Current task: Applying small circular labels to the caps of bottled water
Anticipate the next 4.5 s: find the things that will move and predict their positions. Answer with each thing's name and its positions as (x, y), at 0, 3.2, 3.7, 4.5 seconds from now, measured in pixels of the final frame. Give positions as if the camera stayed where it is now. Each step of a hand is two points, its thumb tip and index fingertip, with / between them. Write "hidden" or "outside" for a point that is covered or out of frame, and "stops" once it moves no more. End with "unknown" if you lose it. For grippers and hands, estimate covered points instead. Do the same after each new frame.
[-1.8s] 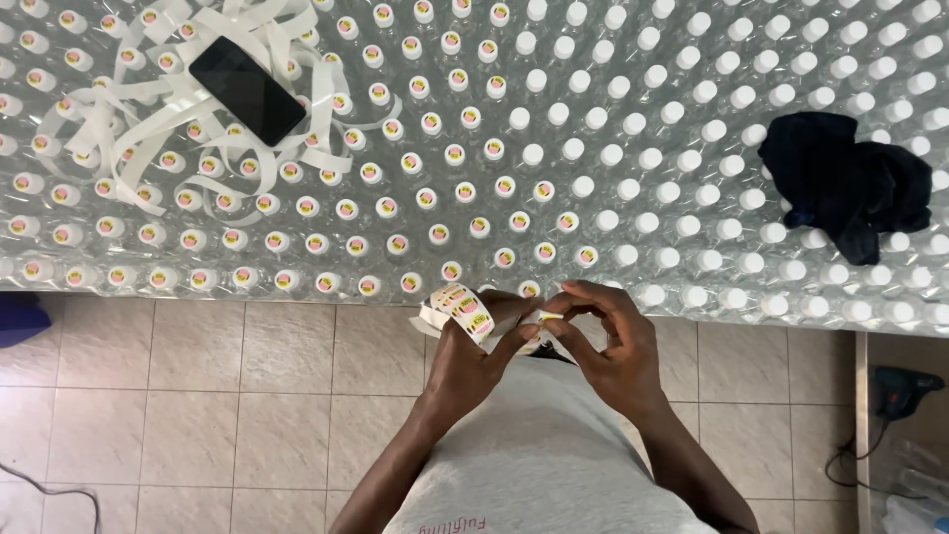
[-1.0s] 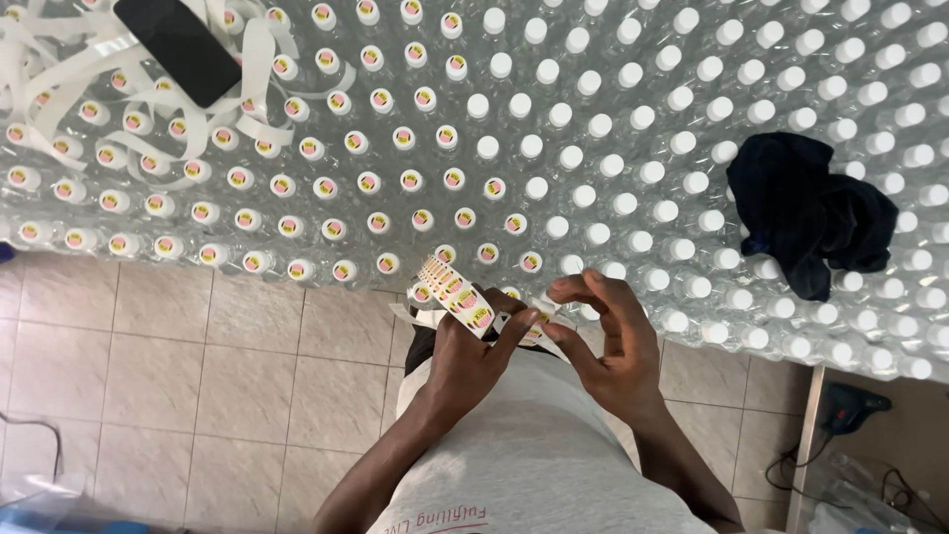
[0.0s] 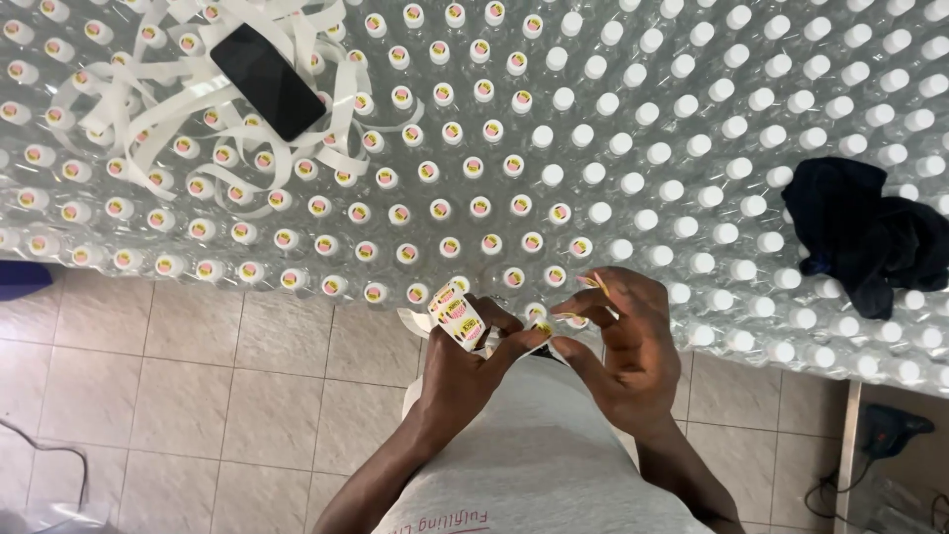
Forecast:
strip of round pink and yellow labels: (458, 317) (349, 259) (348, 264) (341, 270)
left hand: (541, 330)/(522, 333) (409, 313)/(414, 335) stops
right hand: (560, 340)/(611, 280) (591, 150)/(605, 114) (594, 123)/(605, 92) (589, 106)/(594, 83)

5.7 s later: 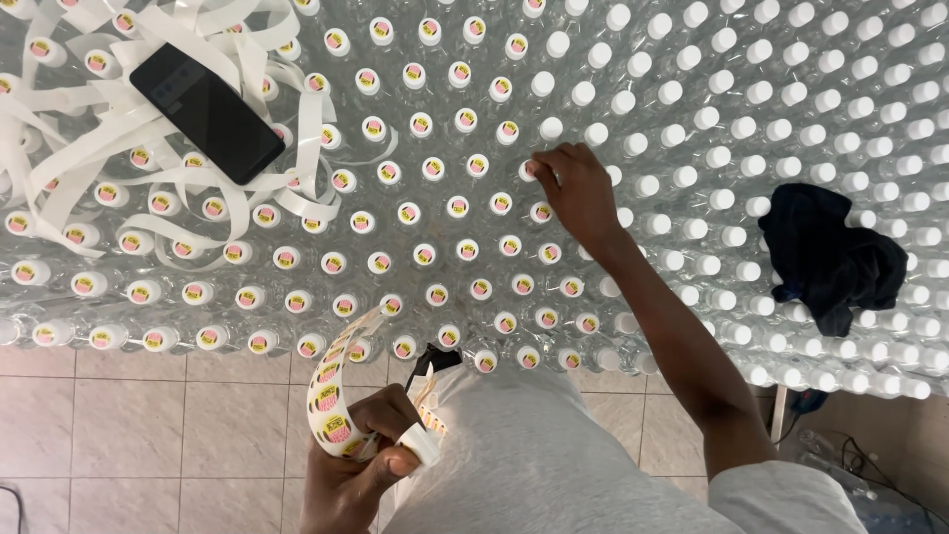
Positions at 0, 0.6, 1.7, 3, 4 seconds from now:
strip of round pink and yellow labels: (329, 403) (384, 322) (404, 317) (428, 318) (434, 316)
left hand: (405, 458)/(408, 458) (483, 337)/(459, 342) (497, 320)/(481, 317) (510, 321)/(503, 311) (529, 333)/(503, 309)
right hand: (532, 164)/(533, 165) (481, 355)/(476, 314) (503, 326)/(514, 300) (522, 318)/(555, 256) (535, 327)/(576, 258)

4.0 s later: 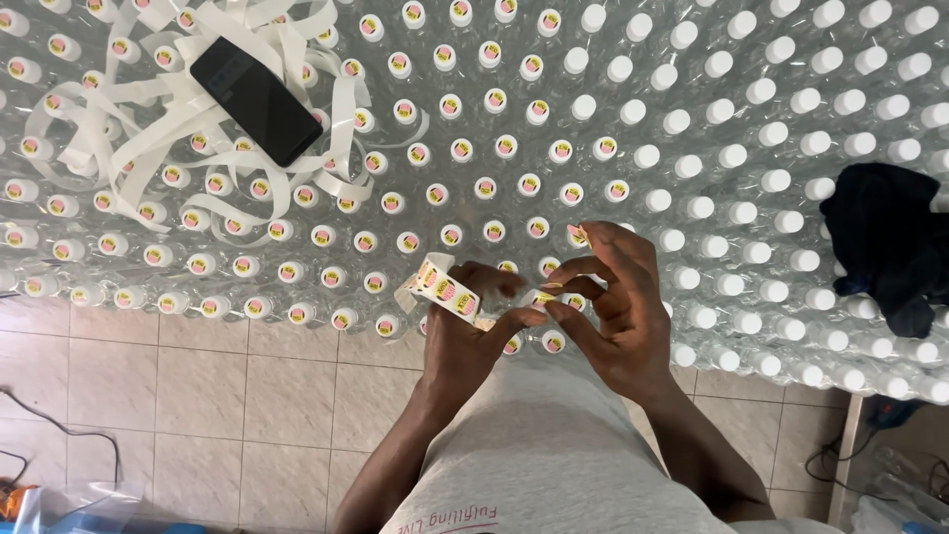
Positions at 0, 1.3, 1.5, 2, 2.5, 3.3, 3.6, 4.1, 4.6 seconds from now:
strip of round pink and yellow labels: (449, 291) (356, 355) (328, 373) (342, 366) (348, 359) (354, 356) (359, 358) (366, 353) (370, 355)
left hand: (545, 312)/(521, 288) (431, 363)/(433, 372) (406, 383)/(411, 394) (406, 370)/(408, 383) (413, 363)/(415, 380) (424, 356)/(416, 379) (429, 356)/(418, 378) (435, 351)/(425, 375) (439, 351)/(426, 374)
right hand: (550, 306)/(590, 235) (609, 102)/(635, 57) (593, 97)/(617, 50) (588, 101)/(609, 53) (588, 99)/(604, 53) (584, 92)/(596, 50) (623, 78)/(640, 36) (646, 104)/(663, 63) (637, 102)/(666, 44)

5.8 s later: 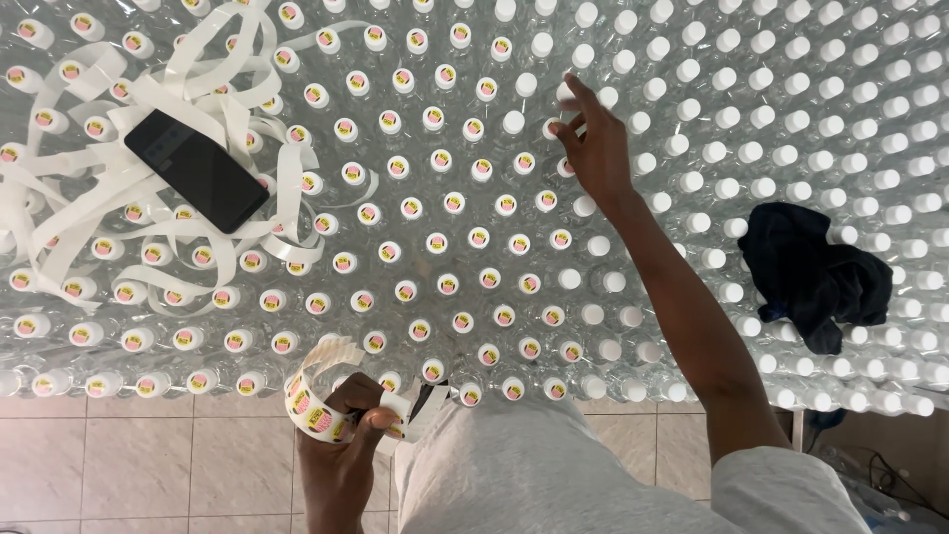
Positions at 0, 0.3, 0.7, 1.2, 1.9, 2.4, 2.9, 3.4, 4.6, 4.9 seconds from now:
strip of round pink and yellow labels: (314, 412) (308, 417) (294, 426) (297, 421) (314, 383) (340, 391) (341, 401) (357, 390) (369, 388) (374, 389)
left hand: (387, 405)/(384, 425) (381, 410)/(381, 427) (368, 415)/(369, 435) (371, 410)/(369, 430) (394, 372)/(385, 380) (425, 389)/(418, 349) (428, 383)/(421, 386) (443, 389)/(444, 376) (470, 394)/(439, 405) (479, 406)/(449, 400)
right hand: (552, 120)/(566, 80) (556, 106)/(557, 84) (518, 112)/(521, 115) (515, 120)/(515, 105) (475, 266)/(470, 260) (443, 378)/(432, 360) (449, 393)/(441, 387) (456, 383)/(485, 332) (488, 394)/(542, 325) (484, 391)/(536, 328)

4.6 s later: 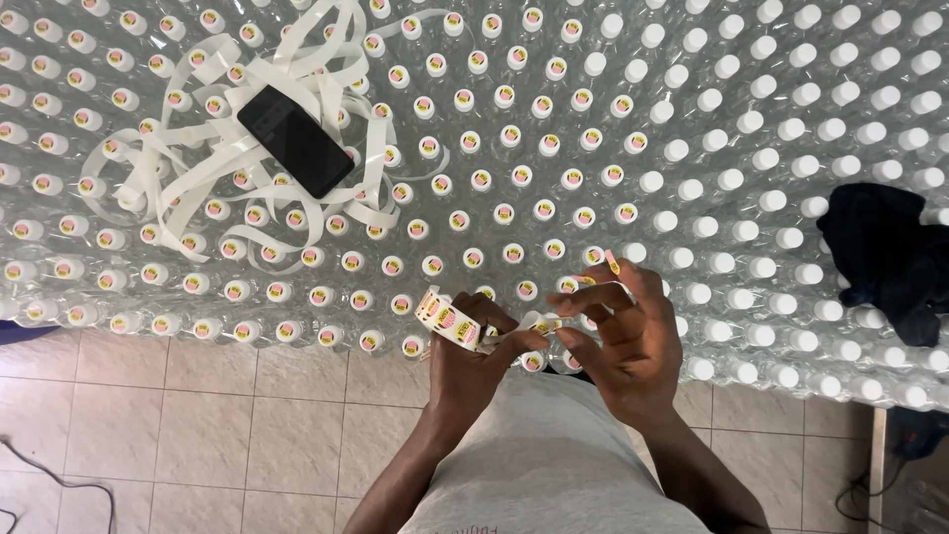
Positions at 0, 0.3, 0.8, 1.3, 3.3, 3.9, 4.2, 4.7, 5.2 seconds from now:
strip of round pink and yellow labels: (451, 322) (456, 323) (471, 320) (466, 322) (380, 380) (382, 375) (385, 374) (374, 384) (373, 381)
left hand: (545, 334)/(513, 346) (553, 346)/(522, 342) (555, 330)/(547, 317) (545, 327)/(527, 340) (451, 370)/(443, 392) (454, 364)/(445, 383) (458, 365)/(446, 385) (447, 370)/(438, 390) (445, 370)/(436, 386)
right hand: (562, 335)/(622, 261) (558, 332)/(617, 262) (568, 327)/(635, 256) (629, 227)/(682, 157) (641, 63)/(667, 19) (640, 61)/(666, 7) (641, 58)/outside (606, 52)/(616, 19) (599, 60)/(606, 15)

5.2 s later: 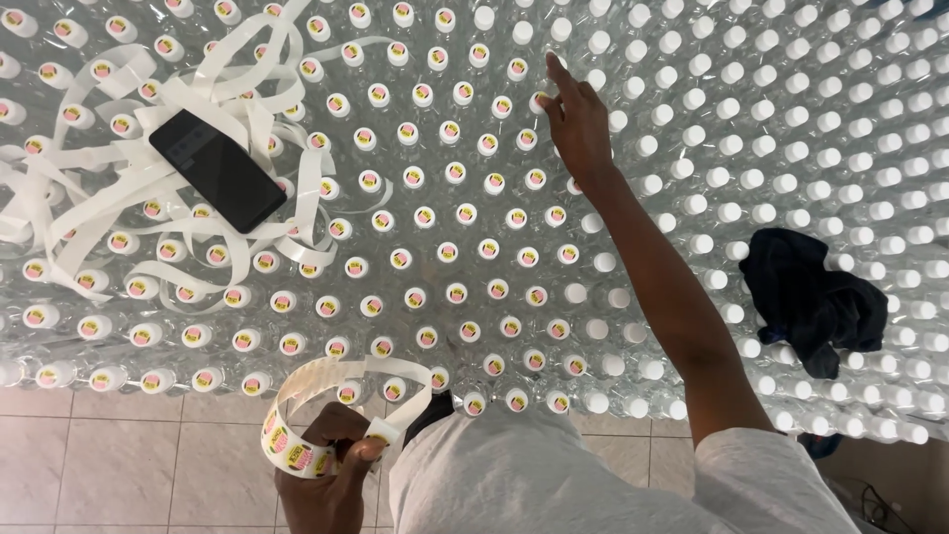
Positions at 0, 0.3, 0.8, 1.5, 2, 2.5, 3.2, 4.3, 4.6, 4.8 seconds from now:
strip of round pink and yellow labels: (295, 449) (303, 445) (305, 446) (318, 426) (343, 375) (358, 391) (371, 388) (410, 380) (403, 375) (409, 382)
left hand: (376, 433)/(367, 448) (386, 429)/(376, 445) (389, 430)/(379, 446) (404, 415)/(392, 429) (433, 380)/(409, 387) (435, 396)/(438, 367) (460, 407)/(446, 371) (486, 391)/(484, 376) (493, 395)/(468, 387) (499, 402)/(469, 399)
right hand: (544, 98)/(551, 58) (552, 83)/(551, 51) (565, 57)/(560, 62) (566, 59)/(555, 64) (458, 383)/(442, 334) (450, 397)/(448, 375) (471, 404)/(482, 373) (511, 382)/(543, 336) (522, 399)/(557, 350) (512, 405)/(554, 357)

